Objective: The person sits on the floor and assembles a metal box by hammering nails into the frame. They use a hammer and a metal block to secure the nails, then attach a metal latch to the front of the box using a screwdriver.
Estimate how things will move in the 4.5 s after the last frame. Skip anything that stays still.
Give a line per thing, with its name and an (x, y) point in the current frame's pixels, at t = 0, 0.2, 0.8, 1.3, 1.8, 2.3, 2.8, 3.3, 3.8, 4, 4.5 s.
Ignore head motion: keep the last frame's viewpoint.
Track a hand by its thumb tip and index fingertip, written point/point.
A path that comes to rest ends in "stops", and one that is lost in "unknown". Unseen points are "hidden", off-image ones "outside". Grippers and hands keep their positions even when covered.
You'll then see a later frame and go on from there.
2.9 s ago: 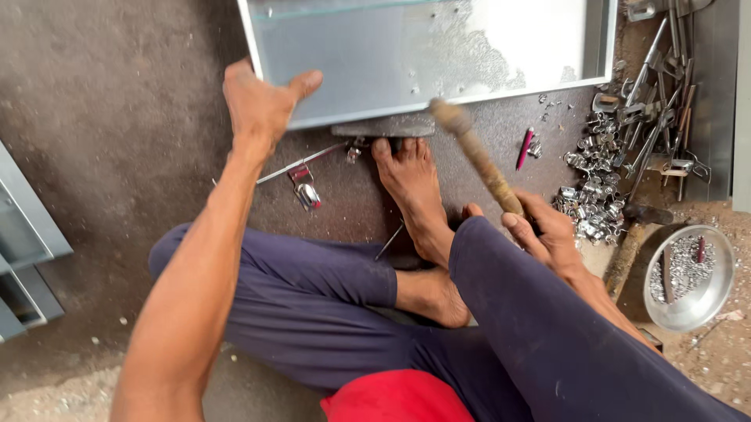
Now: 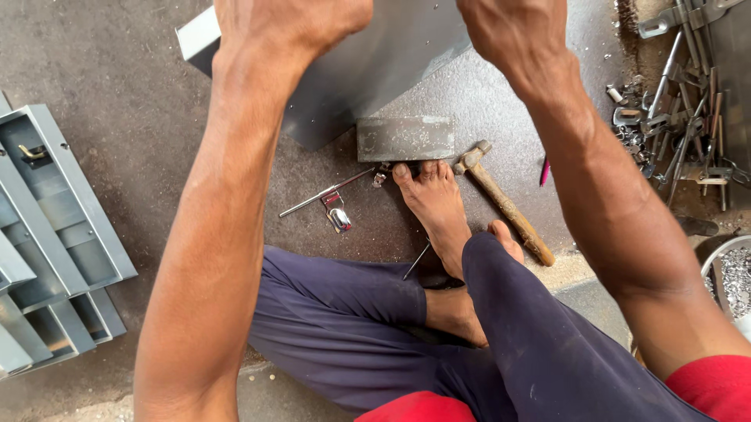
galvanized sheet-metal door panel: (364, 59) (385, 65) (452, 86) (442, 86) (447, 89) (456, 99) (452, 81) (454, 74) (324, 64) (444, 101) (513, 83)
wooden-handled hammer: (505, 205) (505, 205) (505, 205) (517, 212) (526, 217) (491, 162) (511, 152) (527, 193) (500, 164) (546, 236) (546, 236)
right hand: (482, 9)/outside outside (496, 119)/(492, 129) (461, 122)/(459, 125) (540, 248)/(547, 244) (507, 198)/(506, 212) (409, 182)/(412, 168) (547, 236)/(551, 246) (495, 211)/(496, 193) (488, 212)/(485, 192) (515, 172)/(493, 147)

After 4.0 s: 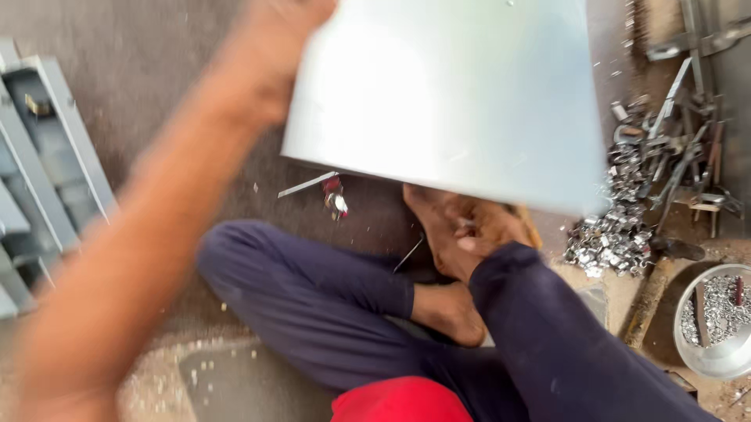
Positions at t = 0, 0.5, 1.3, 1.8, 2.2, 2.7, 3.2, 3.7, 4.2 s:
galvanized sheet-metal door panel: (446, 94) (516, 83) (423, 119) stops
sliding latch bolt with hasp: (333, 191) (330, 181) (299, 184) (320, 215) (292, 281) (414, 127) (401, 107) (401, 95) (368, 99)
small chrome latch bracket: (381, 170) (381, 170) (372, 164) (365, 160) (337, 217) (496, 115) (471, 78) (478, 63) (391, 64)
left hand: outside/(357, 48) (355, 172)/(361, 158) (329, 181)/(337, 167) (351, 165)/(353, 154) (336, 212)/(338, 204) (484, 113)/(494, 107) (458, 78)/(465, 73) (466, 64)/(467, 57) (387, 63)/(384, 58)
right hand: (478, 208)/(477, 189) (505, 167)/(488, 143) (555, 193)/(543, 208) (596, 118)/(598, 114) (568, 108)/(575, 106) (584, 86)/(587, 77) (583, 78)/(582, 80) (591, 52)/(586, 48) (462, 33)/(464, 39)

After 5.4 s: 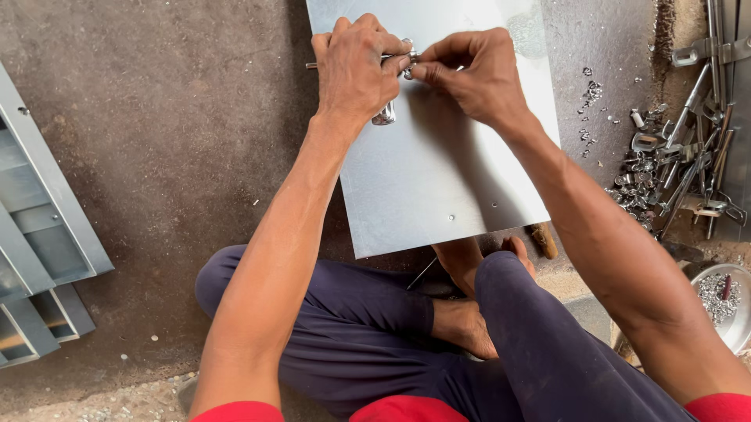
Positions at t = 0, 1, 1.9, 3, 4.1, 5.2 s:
galvanized sheet-metal door panel: (434, 123) (433, 89) (474, 27) (336, 9) (368, 93) (365, 89)
wooden-handled hammer: (541, 239) (541, 239) (541, 239) (541, 239) (499, 154) (469, 133)
sliding latch bolt with hasp: (383, 105) (378, 81) hidden (372, 91) (432, 183) (427, 187)
small chrome latch bracket: (410, 62) (407, 47) hidden hidden hidden hidden
left hand: (405, 60)/(406, 48) (346, 92)/(311, 58) (413, 165)/(462, 106) (288, 55)/(322, 24) (369, 133)/(391, 113) (369, 127)/(392, 113)
right hand: (420, 66)/(425, 62) (421, 69)/(420, 48) (464, 127)/(477, 98) (394, 116)/(423, 72) (534, 214)/(524, 212) (508, 186)/(499, 192)

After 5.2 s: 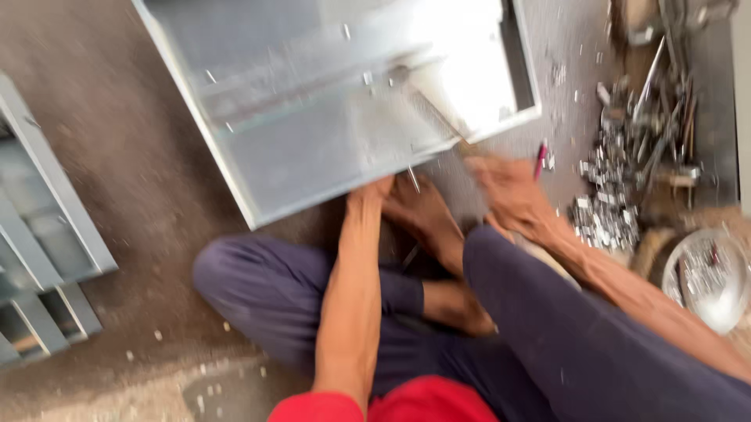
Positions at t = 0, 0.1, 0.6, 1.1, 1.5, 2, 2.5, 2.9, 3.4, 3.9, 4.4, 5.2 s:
galvanized sheet-metal door panel: (346, 88) (347, 82) (413, 81) (406, 58) (411, 56) (417, 72) (409, 48) outside outside outside hidden hidden
wooden-handled hammer: (444, 120) (469, 100) (564, 50) (530, 47) (471, 97) (671, 142) (481, 115) (461, 144) stops
rectangular metal anvil block: hidden hidden hidden hidden hidden hidden hidden (389, 41) (389, 41) (389, 41) (425, 57) hidden
sliding latch bolt with hasp: (414, 179) (411, 178) (464, 171) (448, 158) (445, 155) (445, 155) (445, 155) hidden hidden hidden hidden hidden
galvanized sheet-metal door panel: hidden hidden hidden hidden hidden hidden hidden hidden hidden outside (721, 20) (410, 83)
left hand: (353, 124)/(375, 110) (352, 127)/(373, 113) (393, 125)/(413, 118) (444, 171)/(423, 126) (390, 129)/(434, 86) (390, 127)/(431, 90) (382, 139)/(426, 89) outside unknown
right hand: (485, 167)/(479, 175) (489, 152)/(492, 168) (520, 129)/(548, 121) (502, 124)/(533, 106) (505, 152)/(504, 165) (555, 154)/(532, 158) (515, 197)/(515, 207) (487, 188)/(497, 179) (382, 187)/(369, 169) (384, 194)/(375, 185) (396, 158)/(395, 150) (493, 141)/(484, 143)

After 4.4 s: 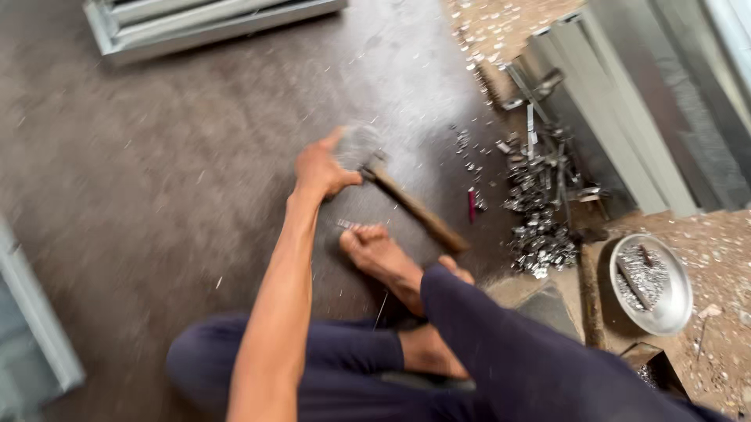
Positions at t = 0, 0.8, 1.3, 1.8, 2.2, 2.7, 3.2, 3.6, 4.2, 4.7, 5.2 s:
wooden-handled hammer: (413, 209) (413, 209) (413, 209) (413, 209) (466, 257) (493, 247) (514, 280) stops
galvanized sheet-metal door panel: (543, 88) (350, 167) (321, 157) (323, 161) (323, 161) (323, 161) (323, 161) (323, 161) (323, 161) (329, 161) (322, 176)
sliding latch bolt with hasp: hidden hidden hidden hidden hidden hidden hidden hidden (601, 161) (460, 126) (426, 162)
small chrome latch staple: hidden hidden hidden (515, 206) (454, 208) (461, 215) (449, 204) (438, 194) (419, 177) (299, 174) (299, 174)
left hand: (360, 178)/(336, 128) (297, 233)/(285, 230) (304, 245)/(298, 236) (505, 229)/(510, 203) (442, 216)/(445, 209) (445, 222)/(447, 210) (492, 200)/(491, 195) (484, 219)/(480, 214) (417, 187)/(413, 162) (227, 203)/(234, 229) (321, 197)/(308, 175)
right hand: (353, 229)/(351, 223) (430, 200)/(424, 203) (451, 194)/(451, 204) (516, 215)/(519, 209) (478, 272)/(482, 260) (503, 271)/(497, 258) (524, 246)/(525, 238) (516, 219)/(507, 215) (623, 168)/(622, 164) (458, 143)/(453, 142) (434, 172)/(428, 165)

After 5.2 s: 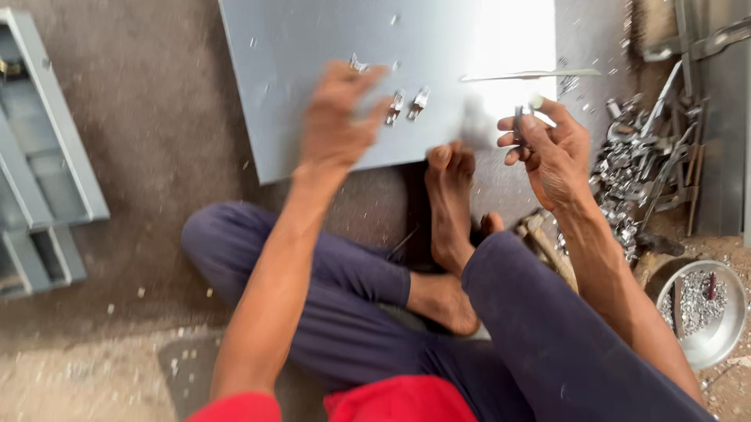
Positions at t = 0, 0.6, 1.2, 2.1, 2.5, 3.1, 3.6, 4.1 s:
sliding latch bolt with hasp: (522, 100) (496, 120) (461, 188) (429, 117) (423, 131) (423, 123) (419, 123) (420, 129)
small chrome latch bracket: (395, 108) (406, 125) (440, 208) (404, 129) (400, 159) (412, 156) stops
small chrome latch bracket: (419, 103) (419, 103) (436, 101) (432, 86) (411, 94) (410, 90) (408, 84) (404, 91)
left hand: (383, 104)/(376, 72) (420, 127)/(415, 112) (423, 108)/(438, 101) (428, 152)/(430, 138) (391, 168)/(389, 147) (405, 159)/(401, 146) (421, 159)/(404, 146) (411, 97)/(398, 76)
right hand: (527, 115)/(522, 105) (492, 143)/(483, 132) (494, 185)/(478, 177) (454, 133)/(439, 122) (444, 134)/(432, 120) (441, 146)/(429, 113) (434, 145)/(430, 113) (442, 144)/(421, 116)

